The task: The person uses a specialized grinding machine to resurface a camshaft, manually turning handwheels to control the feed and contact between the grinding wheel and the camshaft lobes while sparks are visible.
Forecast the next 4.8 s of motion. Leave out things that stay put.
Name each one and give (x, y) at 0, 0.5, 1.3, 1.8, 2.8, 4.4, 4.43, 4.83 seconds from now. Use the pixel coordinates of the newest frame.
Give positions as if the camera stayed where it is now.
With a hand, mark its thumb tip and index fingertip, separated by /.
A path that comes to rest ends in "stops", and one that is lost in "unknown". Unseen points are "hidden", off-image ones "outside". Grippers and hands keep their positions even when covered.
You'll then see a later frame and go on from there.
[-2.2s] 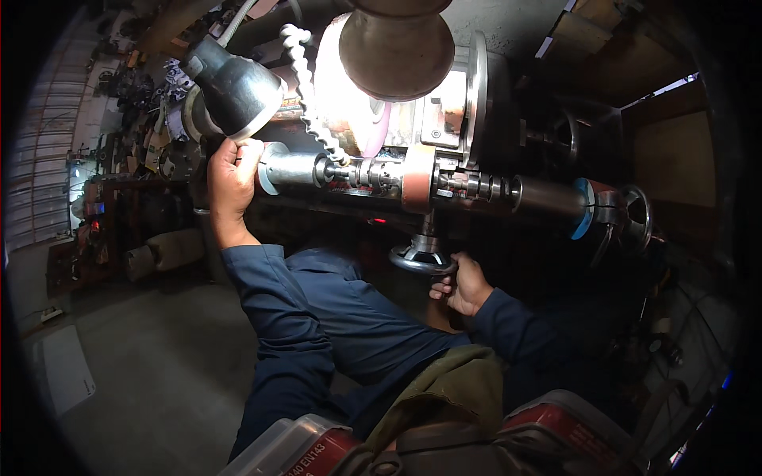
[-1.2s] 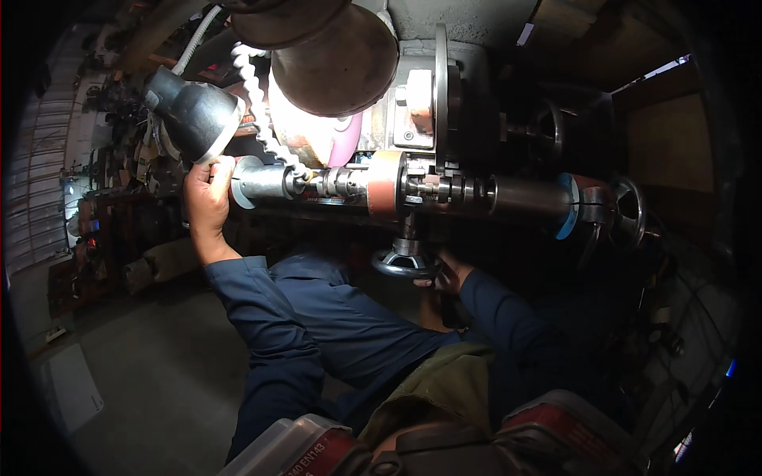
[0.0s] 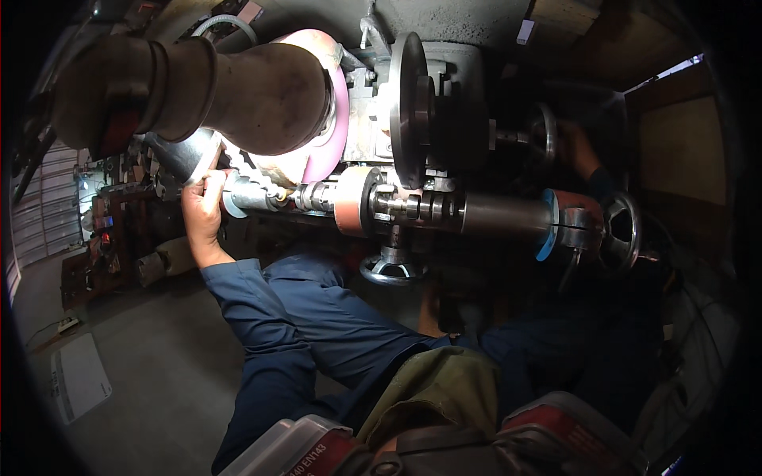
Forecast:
left hand: (218, 173)/(225, 171) (218, 173)/(225, 175) (216, 177)/(221, 179) (217, 173)/(227, 174) (215, 180)/(217, 179) stops
right hand: (546, 136)/(540, 124) (554, 124)/(552, 117) (583, 140)/(576, 140) (394, 285)/(392, 274) (419, 263)/(401, 271) (416, 260)/(406, 266) (415, 258)/(406, 266) (416, 251)/(407, 264)

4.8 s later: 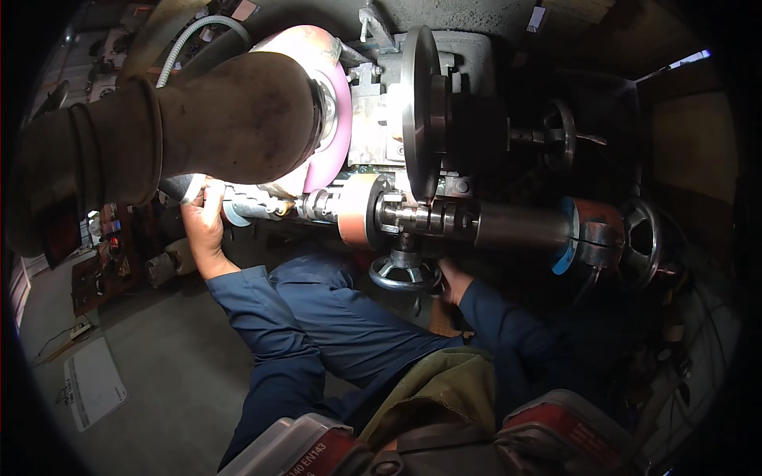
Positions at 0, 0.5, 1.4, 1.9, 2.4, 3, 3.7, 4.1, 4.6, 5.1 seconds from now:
bent sheet-metal splash guard: hidden hidden hidden hidden hidden hidden hidden hidden (227, 279) (323, 237)
left hand: (217, 187)/(217, 189) (216, 186)/(217, 181) (217, 169)/(221, 167) (224, 161)/(229, 169) (224, 160)/(229, 168) (159, 235)/(164, 229) (328, 277)/(314, 274) (304, 237)/(303, 235) (207, 305)/(206, 306) (286, 241)/(288, 234)
right hand: (428, 249)/(418, 263) (425, 249)/(414, 262) (605, 109)/(594, 113) (578, 125)/(576, 116) (580, 109)/(577, 93) (706, 183)/(698, 172) (648, 278)/(659, 273) (519, 290)/(525, 264) (511, 274)/(521, 254) (500, 260)/(507, 256)

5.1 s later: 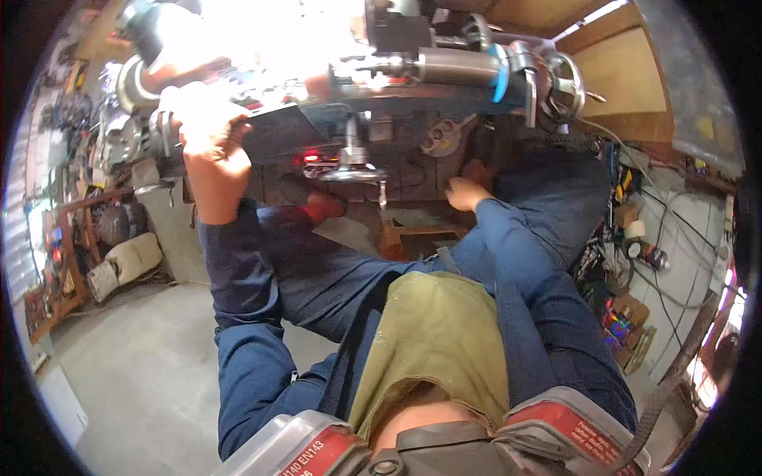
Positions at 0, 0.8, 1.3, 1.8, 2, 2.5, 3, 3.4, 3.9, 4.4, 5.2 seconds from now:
bent sheet-metal splash guard: (276, 131) (285, 109) (285, 127) (281, 130) (281, 128) (267, 134) stops
left hand: (241, 127)/(246, 114) (276, 122)/(271, 104) (227, 109)/(219, 106) (220, 107)/(216, 106) (222, 109)/(217, 107) (201, 140)/(215, 132) (390, 184)/(353, 160) (398, 178)/(352, 138) (397, 178)/(351, 149) (399, 176)/(349, 140) (382, 182)/(352, 148)
right hand: (447, 193)/(452, 190) (425, 178)/(427, 175) (447, 149)/(448, 145) (439, 140)/(439, 139) (439, 131)/(443, 127) (444, 195)/(439, 180) (586, 87)/(597, 67) (577, 79)/(581, 54) (575, 75)/(571, 54) (576, 73)/(572, 56) (572, 73)/(566, 57)

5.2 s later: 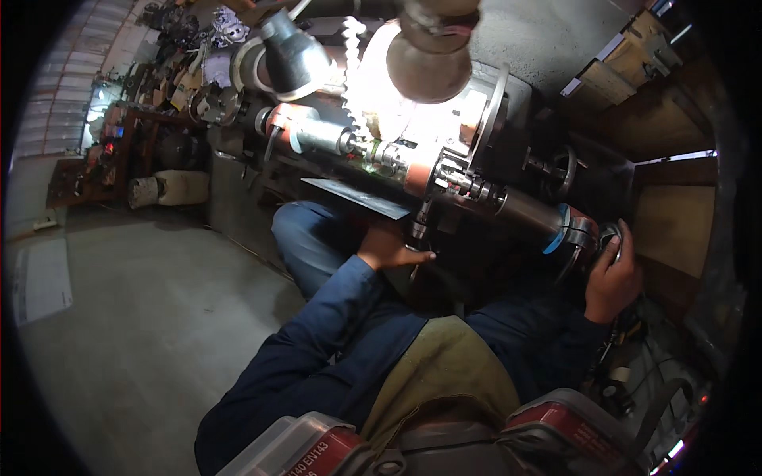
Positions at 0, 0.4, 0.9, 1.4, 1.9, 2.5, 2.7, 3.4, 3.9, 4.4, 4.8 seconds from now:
large chrome spindle handwheel: (610, 244) (617, 236) (619, 224) (620, 227) (613, 227) (606, 232) (603, 230) (606, 233) (603, 241) stops
left hand: (429, 255)/(417, 215) (425, 253)/(406, 224) (378, 106)/(368, 95) (383, 95)/(375, 86) (362, 206)/(350, 203) (411, 241)/(409, 223) (406, 237)/(406, 217) (419, 248)/(409, 226) (412, 244)/(423, 222) (424, 251)/(414, 217) (411, 246)/(418, 219)
right hand: (616, 237)/(620, 220) (621, 227)/(625, 212) (624, 216)/(627, 202) (624, 219)/(629, 204) (621, 222)/(629, 206) (616, 226)/(620, 212) (614, 224)/(618, 211) (617, 221)/(620, 209) (613, 245)/(625, 228) (614, 239)/(624, 221) (614, 251)/(627, 234)

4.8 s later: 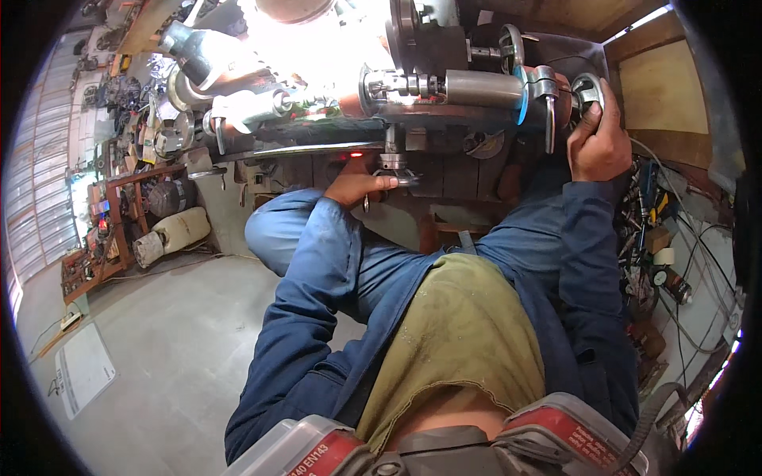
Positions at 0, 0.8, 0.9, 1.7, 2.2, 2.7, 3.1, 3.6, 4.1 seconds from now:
large chrome spindle handwheel: (586, 100) (587, 102) (588, 102) (591, 98) (606, 122) (595, 105) (596, 102) (611, 118) (595, 109)
left hand: (393, 182)/(393, 156) (388, 178)/(392, 156) (387, 178)/(391, 156) (240, 95)/(229, 80) (231, 91)/(228, 81) (229, 91)/(231, 91) (235, 93)/(224, 78) (234, 92)/(221, 74) (224, 92)/(222, 87)
right hand: (597, 102)/(602, 79) (595, 112)/(607, 90) (595, 112)/(607, 90) (595, 83)/(594, 64) (586, 86)/(586, 89) (599, 88)/(600, 73) (603, 93)/(602, 75) (591, 85)/(587, 89) (602, 107)/(630, 94)

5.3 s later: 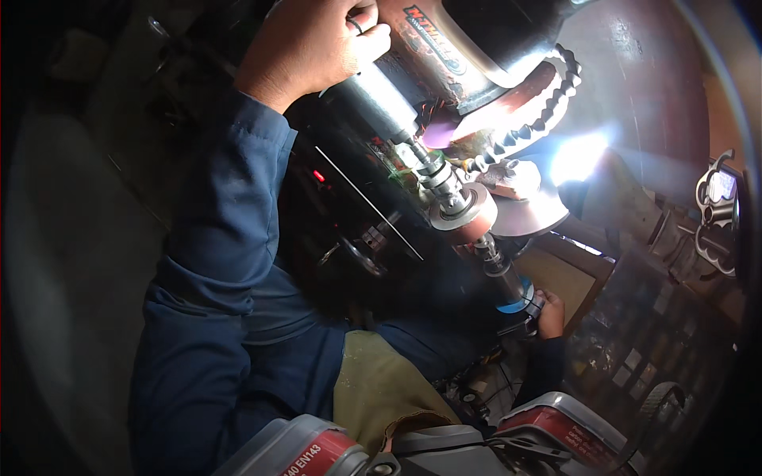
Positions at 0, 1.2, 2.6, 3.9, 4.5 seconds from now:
left hand: (377, 16)/outside (352, 28)/outside (332, 8)/(327, 4) (340, 12)/(332, 16) (337, 18)/(336, 16)
right hand: (538, 291)/(532, 289) (520, 323)/(541, 325) (544, 299)/(543, 291) (541, 320)/(543, 310) (541, 291)/(538, 284)

